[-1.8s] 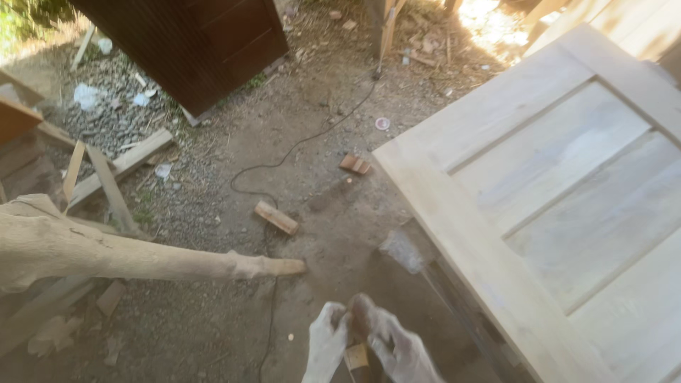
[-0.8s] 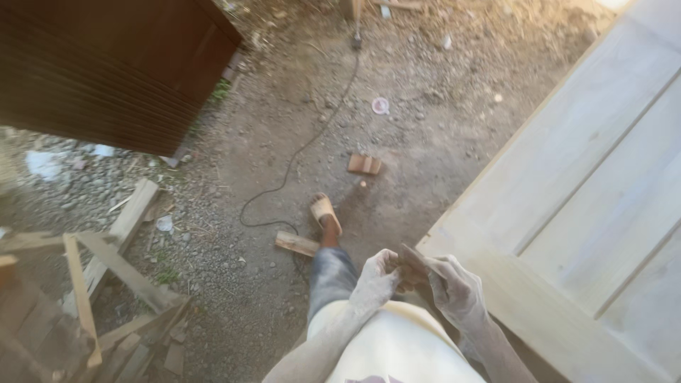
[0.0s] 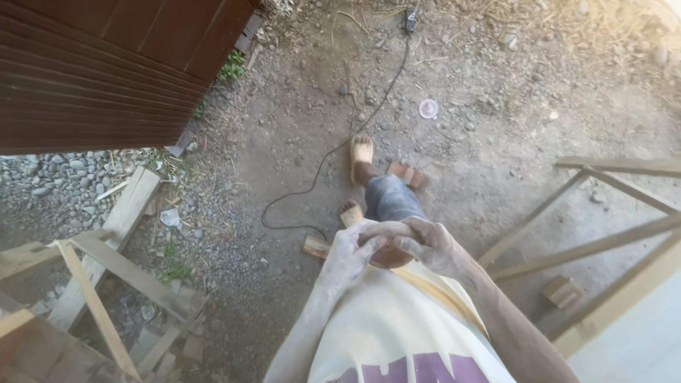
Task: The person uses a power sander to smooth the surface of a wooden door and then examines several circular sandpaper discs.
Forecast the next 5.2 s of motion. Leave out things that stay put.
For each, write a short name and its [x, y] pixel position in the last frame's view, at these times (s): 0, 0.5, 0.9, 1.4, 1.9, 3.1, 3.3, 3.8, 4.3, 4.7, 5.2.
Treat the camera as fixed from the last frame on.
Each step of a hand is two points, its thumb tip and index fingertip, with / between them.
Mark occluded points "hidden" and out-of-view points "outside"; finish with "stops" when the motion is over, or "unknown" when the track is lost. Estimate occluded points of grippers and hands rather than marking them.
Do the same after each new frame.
worn reddish sanding disc: [388, 238] [330, 98] [302, 11] outside outside outside outside outside outside outside outside
left hand: [383, 242]/[384, 230] [316, 82]/[309, 75] outside outside outside outside outside outside outside outside outside
right hand: [397, 241]/[395, 231] [332, 70]/[313, 55] outside outside outside outside outside outside outside outside outside

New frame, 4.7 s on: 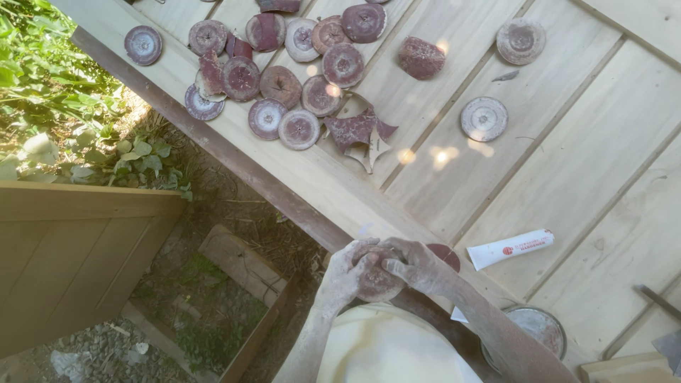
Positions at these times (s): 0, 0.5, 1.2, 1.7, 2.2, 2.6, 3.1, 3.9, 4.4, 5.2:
worn reddish sanding disc: [378, 276] [371, 267] [372, 261] [372, 256] [456, 192] [456, 192] [456, 192] [456, 192] [456, 192] hidden
pale gray-brown sanding disc: hidden outside outside outside outside outside outside [332, 254] outside outside
left hand: [374, 255]/[375, 240] [366, 257]/[362, 234] [361, 249]/[361, 234] [356, 245]/[361, 231] [349, 214]/[315, 182] [355, 201]/[311, 162] [352, 198]/[311, 160] [309, 259]/[308, 240] outside/[310, 379] outside
right hand: [383, 264]/[375, 252] [372, 253]/[361, 254] [375, 245]/[367, 243] [378, 236]/[369, 231] [457, 156]/[456, 133] outside outside [346, 248]/[346, 232] outside/[342, 373] outside

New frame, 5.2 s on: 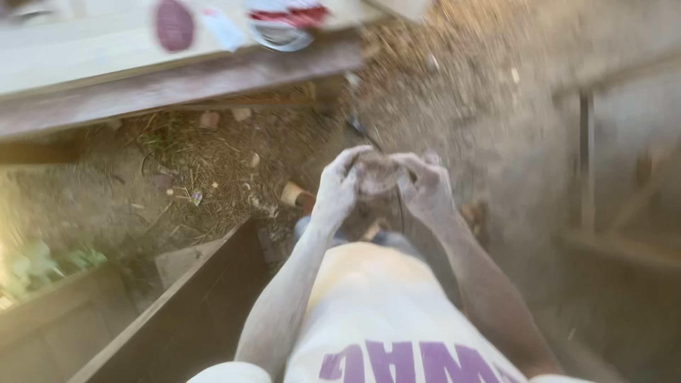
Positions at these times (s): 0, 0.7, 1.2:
pale gray-brown sanding disc: [376, 174] [552, 234] [648, 283]
left hand: [364, 170]/[369, 154] [562, 217]/[565, 213] outside
right hand: [400, 174]/[395, 161] [583, 233]/[582, 225] [675, 292]/[667, 293]

